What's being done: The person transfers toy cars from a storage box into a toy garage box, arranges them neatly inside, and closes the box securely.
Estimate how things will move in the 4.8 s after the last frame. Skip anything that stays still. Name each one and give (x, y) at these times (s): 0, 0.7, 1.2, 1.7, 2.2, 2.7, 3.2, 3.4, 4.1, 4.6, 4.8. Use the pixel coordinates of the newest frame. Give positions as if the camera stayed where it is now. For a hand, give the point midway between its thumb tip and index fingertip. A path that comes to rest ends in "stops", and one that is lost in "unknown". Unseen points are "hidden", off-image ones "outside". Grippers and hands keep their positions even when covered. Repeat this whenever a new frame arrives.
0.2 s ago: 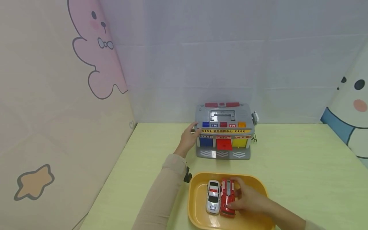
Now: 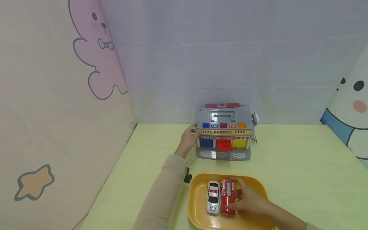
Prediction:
red toy fire truck: (228, 197) (229, 196) (229, 195) (231, 190) (233, 183) (237, 172) (239, 166) (240, 165) (240, 159) (236, 159) (235, 160)
right hand: (227, 192) (228, 190) (229, 188) (231, 183) (234, 177) (238, 166) (241, 159) (241, 157) (242, 152) (237, 152) (236, 152)

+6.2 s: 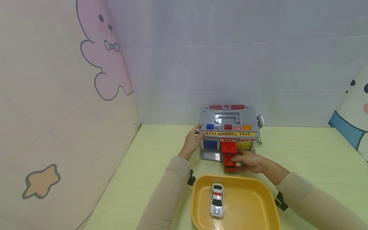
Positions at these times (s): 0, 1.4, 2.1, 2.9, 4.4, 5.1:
right hand: (230, 156) (234, 158) (231, 155) (233, 153) (232, 139) (231, 137)

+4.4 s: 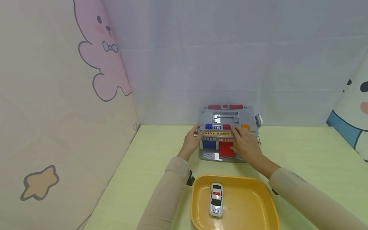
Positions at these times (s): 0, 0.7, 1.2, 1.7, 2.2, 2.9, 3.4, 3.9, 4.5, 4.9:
right hand: (231, 139) (230, 137) (230, 137) (231, 137) (237, 136) (248, 130) (251, 126) stops

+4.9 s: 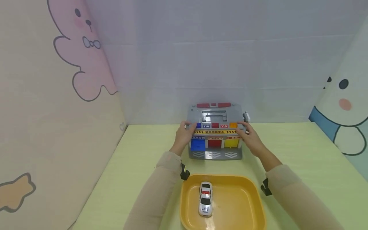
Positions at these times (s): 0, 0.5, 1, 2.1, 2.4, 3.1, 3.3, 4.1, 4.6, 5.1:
left hand: (192, 123) (191, 125) (189, 130) (191, 152) (192, 159) (198, 174) (200, 180) (206, 191) (206, 193) (206, 196)

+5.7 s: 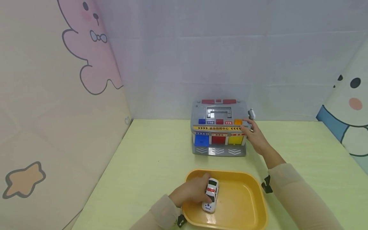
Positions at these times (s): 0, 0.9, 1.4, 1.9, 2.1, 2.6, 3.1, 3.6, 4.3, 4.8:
white toy police car: (210, 195) (212, 195) (208, 187) (205, 178) (203, 173) (201, 165) (200, 158) (201, 154) stops
left hand: (211, 190) (212, 190) (208, 181) (205, 172) (203, 167) (199, 160) (198, 152) (199, 148) (199, 146) (196, 143)

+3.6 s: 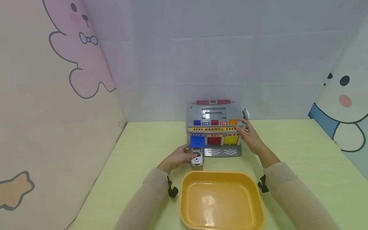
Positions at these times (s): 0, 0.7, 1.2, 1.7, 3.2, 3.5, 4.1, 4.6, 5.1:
left hand: (195, 149) (195, 147) (192, 144) (193, 148) (189, 142) (186, 140) (190, 131) (195, 130) (194, 130)

